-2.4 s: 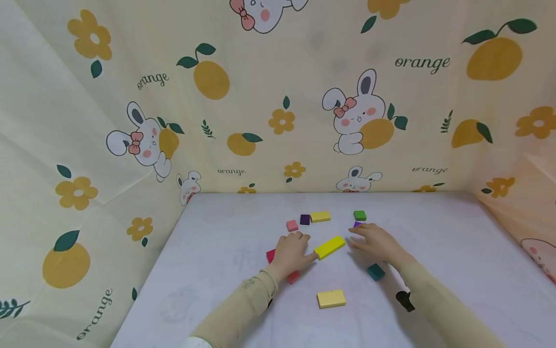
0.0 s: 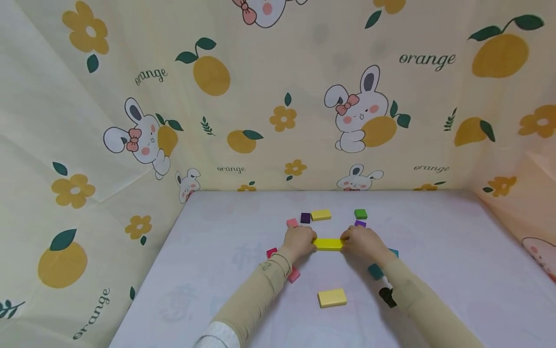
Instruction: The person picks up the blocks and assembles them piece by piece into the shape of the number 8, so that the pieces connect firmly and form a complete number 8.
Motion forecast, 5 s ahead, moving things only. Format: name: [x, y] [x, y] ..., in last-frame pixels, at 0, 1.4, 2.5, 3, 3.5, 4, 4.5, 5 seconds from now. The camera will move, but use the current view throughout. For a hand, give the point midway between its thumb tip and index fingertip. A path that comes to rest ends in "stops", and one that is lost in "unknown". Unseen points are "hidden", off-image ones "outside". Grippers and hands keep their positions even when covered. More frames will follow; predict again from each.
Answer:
teal square block: [375, 272] [372, 268] [353, 256] stops
right hand: [346, 245] [379, 272] [360, 256] [359, 255] [359, 252] [366, 232] [367, 226] [364, 228]

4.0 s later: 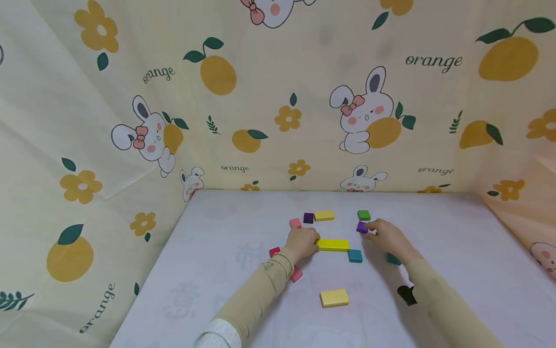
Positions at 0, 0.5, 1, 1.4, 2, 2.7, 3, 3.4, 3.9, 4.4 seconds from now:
bright purple square block: [362, 227] [362, 227] [361, 227] [353, 233] stops
left hand: [324, 244] [324, 244] [324, 244] [324, 245] [324, 245] [324, 244] [322, 244] [318, 243] [305, 226] [298, 224]
right hand: [369, 233] [370, 227] [367, 229] [360, 234] stops

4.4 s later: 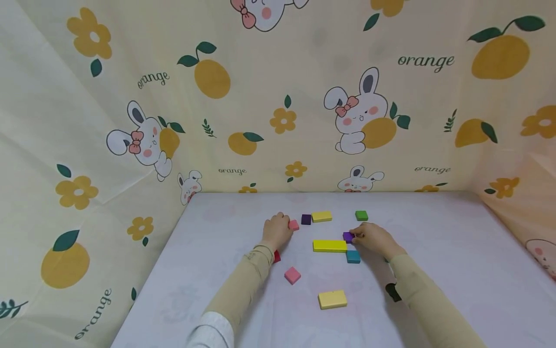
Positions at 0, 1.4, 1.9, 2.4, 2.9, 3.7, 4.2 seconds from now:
pink square block: [294, 225] [308, 235] stops
pink square block: [293, 276] [293, 276] [293, 276] [293, 276] [292, 275] [296, 272] [304, 262]
left hand: [295, 225] [309, 234] [309, 234] [307, 252] [299, 274] [298, 270] [307, 262]

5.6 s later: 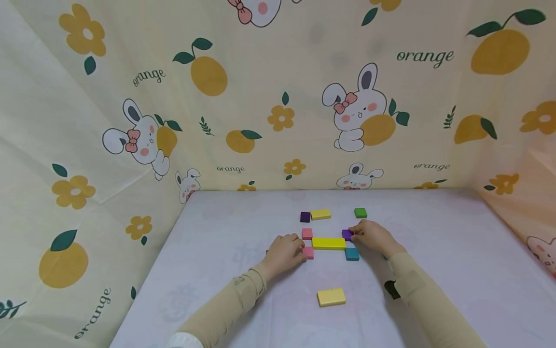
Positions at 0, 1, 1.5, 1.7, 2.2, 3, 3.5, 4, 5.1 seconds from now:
red square block: hidden [273, 252] [273, 253] [273, 253] [273, 254] [287, 261] [301, 267] [310, 265] [312, 265]
left hand: [310, 252] [282, 252] [276, 253] [276, 254] [276, 255] [291, 262] [306, 269] [314, 269] [315, 269]

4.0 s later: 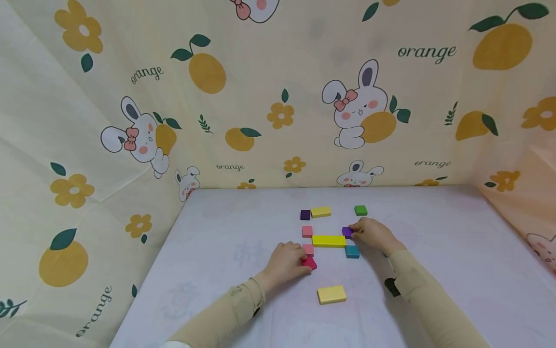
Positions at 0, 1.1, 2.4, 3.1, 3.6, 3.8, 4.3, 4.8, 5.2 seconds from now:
teal square block: hidden hidden [391, 253] [391, 253] [386, 256] [382, 258] [371, 266] [356, 268] [350, 265]
right hand: [355, 233] [356, 233] [392, 247] [399, 254] [394, 257] [390, 259] [378, 267] [363, 270] [358, 269]

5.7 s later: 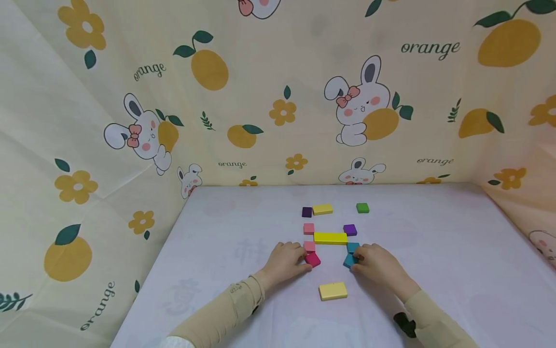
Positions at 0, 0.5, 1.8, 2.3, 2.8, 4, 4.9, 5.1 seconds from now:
pale yellow rectangular block: [333, 291] [333, 291] [333, 291] [332, 280] [333, 269] stops
right hand: [358, 265] [357, 265] [338, 286] [337, 282] [338, 271] [344, 253] [365, 211] [371, 206]

